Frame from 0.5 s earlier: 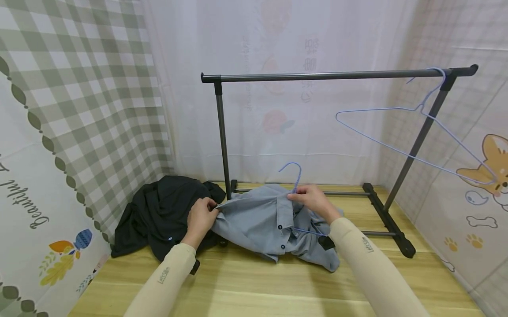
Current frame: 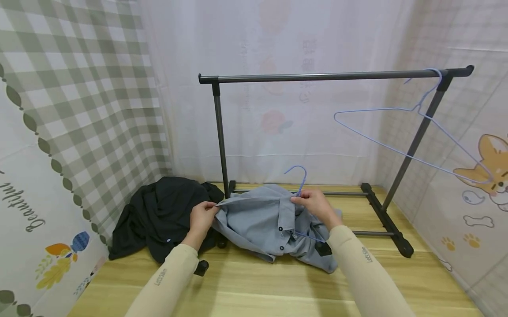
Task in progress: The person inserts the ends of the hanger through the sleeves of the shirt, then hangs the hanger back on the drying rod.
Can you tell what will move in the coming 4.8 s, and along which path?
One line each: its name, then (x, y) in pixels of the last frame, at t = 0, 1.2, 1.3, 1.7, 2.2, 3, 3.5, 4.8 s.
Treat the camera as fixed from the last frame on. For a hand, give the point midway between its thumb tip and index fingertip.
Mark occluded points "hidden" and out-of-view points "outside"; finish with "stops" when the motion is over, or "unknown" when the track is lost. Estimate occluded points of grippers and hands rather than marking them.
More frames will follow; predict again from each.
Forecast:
blue wire hanger: (298, 194) (313, 188) (314, 189) stops
left hand: (222, 208) (216, 212) (213, 213) (205, 226) (189, 188) (180, 228) (155, 209) unknown
right hand: (301, 204) (316, 196) stops

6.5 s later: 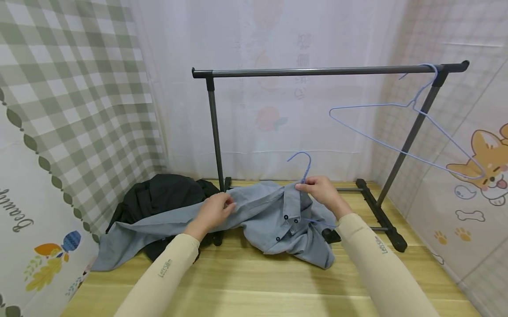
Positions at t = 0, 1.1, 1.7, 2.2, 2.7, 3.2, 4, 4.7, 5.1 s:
gray button-up shirt: (270, 217) (265, 214) (263, 216) (265, 226) (264, 226) (262, 224) (256, 218) stops
blue wire hanger: (303, 181) (299, 177) (290, 181) (282, 186) (279, 188) (262, 180) (251, 173) (248, 170) (249, 165)
left hand: (241, 210) (219, 179) (240, 186) (270, 197) (274, 196) (258, 190) (246, 185) (244, 181) (245, 175)
right hand: (306, 191) (303, 185) (295, 190) (286, 195) (280, 196) (289, 190) (292, 208) (307, 204) (290, 205)

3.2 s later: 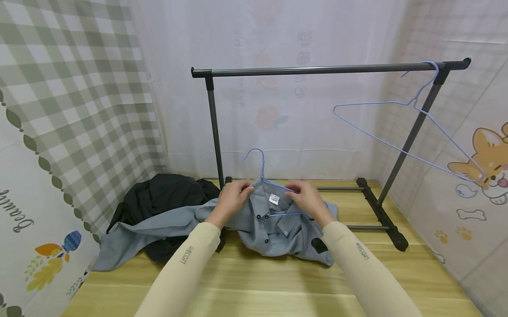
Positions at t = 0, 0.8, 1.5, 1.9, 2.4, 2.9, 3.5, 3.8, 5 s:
gray button-up shirt: (262, 225) (256, 218) (255, 217) (254, 215) (255, 213) (255, 214) (254, 213) (251, 211) (257, 214)
blue wire hanger: (263, 180) (252, 173) (248, 170) (249, 165) (250, 163) (251, 165) (250, 164) (243, 168) (258, 168)
left hand: (258, 190) (246, 185) (244, 181) (245, 175) (247, 174) (247, 177) (246, 176) (239, 178) (253, 175)
right hand: (290, 191) (293, 208) (308, 204) (291, 205) (295, 204) (304, 199) (304, 202) (319, 194) (262, 203)

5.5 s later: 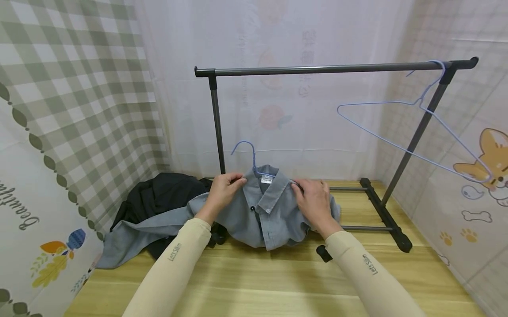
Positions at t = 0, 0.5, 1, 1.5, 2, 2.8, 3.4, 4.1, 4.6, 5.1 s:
blue wire hanger: (256, 172) (261, 177) (259, 177) (256, 176) (259, 179) (245, 170) (236, 165) (225, 163) (229, 166) (229, 167)
left hand: (251, 180) (255, 184) (254, 182) (251, 182) (253, 186) (245, 180) (237, 176) (230, 172) (233, 175) (234, 175)
right hand: (298, 182) (288, 189) (295, 183) (286, 187) (289, 188) (304, 186) (319, 200) (346, 201) (345, 184) unknown

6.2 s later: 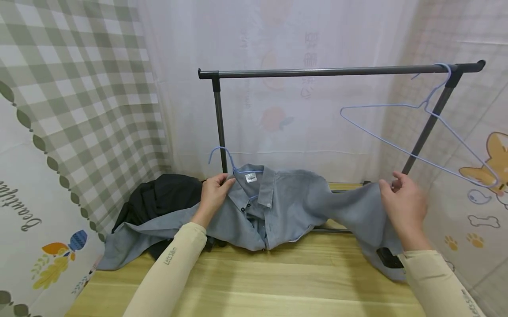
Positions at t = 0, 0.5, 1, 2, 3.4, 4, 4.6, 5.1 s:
gray button-up shirt: (268, 212) (269, 214) (269, 216) (275, 219) (278, 202) (278, 199) (281, 197) (282, 194)
blue wire hanger: (235, 172) (236, 172) (241, 174) (257, 178) (295, 156) (308, 155) (315, 154) (316, 149)
left hand: (238, 181) (239, 182) (244, 184) (260, 185) (250, 194) (270, 222) (262, 219) (269, 230)
right hand: (397, 179) (381, 233) (373, 214) (310, 190) (339, 187) (347, 188) (354, 187) (354, 185)

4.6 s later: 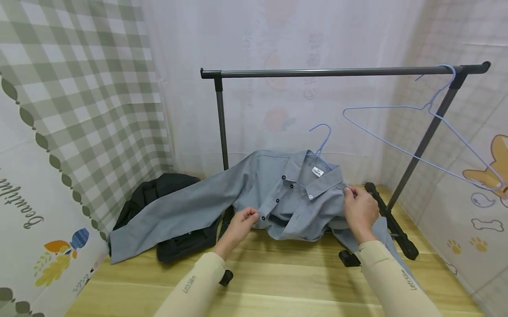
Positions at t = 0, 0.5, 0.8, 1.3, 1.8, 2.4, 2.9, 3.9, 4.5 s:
gray button-up shirt: (283, 197) (284, 195) (285, 192) (289, 188) (290, 194) (291, 209) (291, 207) (292, 207) (294, 203)
blue wire hanger: (317, 155) (318, 150) (322, 147) (329, 146) (327, 150) (333, 170) (333, 167) stops
left hand: (264, 219) (270, 231) (275, 234) (272, 223) (266, 214) (256, 215) (263, 232) (276, 232) (269, 199)
right hand: (356, 189) (356, 186) (359, 184) (364, 184) (362, 188) (360, 212) stops

